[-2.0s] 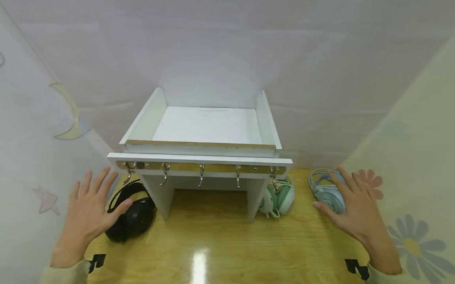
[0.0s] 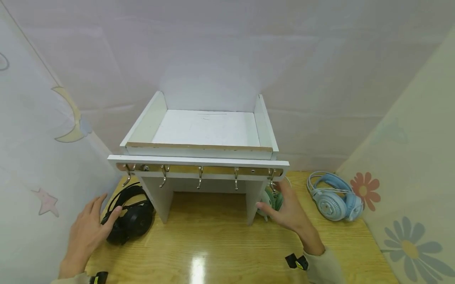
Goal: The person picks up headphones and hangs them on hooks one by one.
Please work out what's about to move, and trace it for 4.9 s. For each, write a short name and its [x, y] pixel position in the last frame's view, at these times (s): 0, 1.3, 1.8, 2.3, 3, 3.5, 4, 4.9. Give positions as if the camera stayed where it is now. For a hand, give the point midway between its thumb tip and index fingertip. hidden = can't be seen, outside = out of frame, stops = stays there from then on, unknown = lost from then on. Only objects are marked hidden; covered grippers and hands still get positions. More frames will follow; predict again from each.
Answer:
black headphones: [130, 219] [130, 219] [128, 219] [128, 219] [128, 220] [126, 224] [125, 227] [123, 229]
left hand: [115, 202] [113, 200] [117, 210] [118, 211] [120, 210] [121, 206] [121, 210] [113, 207]

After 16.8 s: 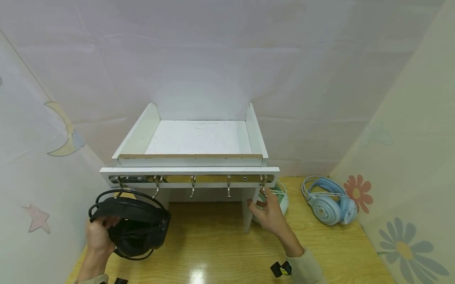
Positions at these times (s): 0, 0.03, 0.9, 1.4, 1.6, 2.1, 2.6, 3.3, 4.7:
right hand: [254, 196] [254, 196] [254, 197] [253, 197] [253, 197] [254, 196] [254, 195] [254, 198] [283, 188]

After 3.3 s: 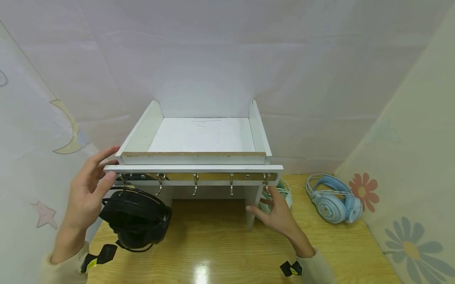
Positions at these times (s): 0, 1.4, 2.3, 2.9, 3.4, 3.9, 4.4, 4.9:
mint green headphones: [279, 196] [279, 196] [279, 196] [279, 196] [279, 196] [279, 196] [263, 204] [261, 210]
left hand: [117, 162] [129, 157] stops
right hand: [257, 196] [287, 186] [290, 185] [291, 186] [293, 187] [293, 187] [288, 194] [289, 192]

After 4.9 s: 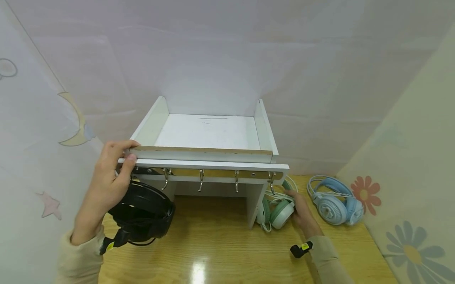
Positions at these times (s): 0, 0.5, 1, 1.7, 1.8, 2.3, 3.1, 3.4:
mint green headphones: [275, 205] [276, 207] [279, 210] [282, 214] [283, 214] [286, 216] [298, 218] [301, 221]
right hand: [291, 192] [290, 195] [295, 194] [300, 197] [300, 197] [304, 199] [318, 202] [322, 205]

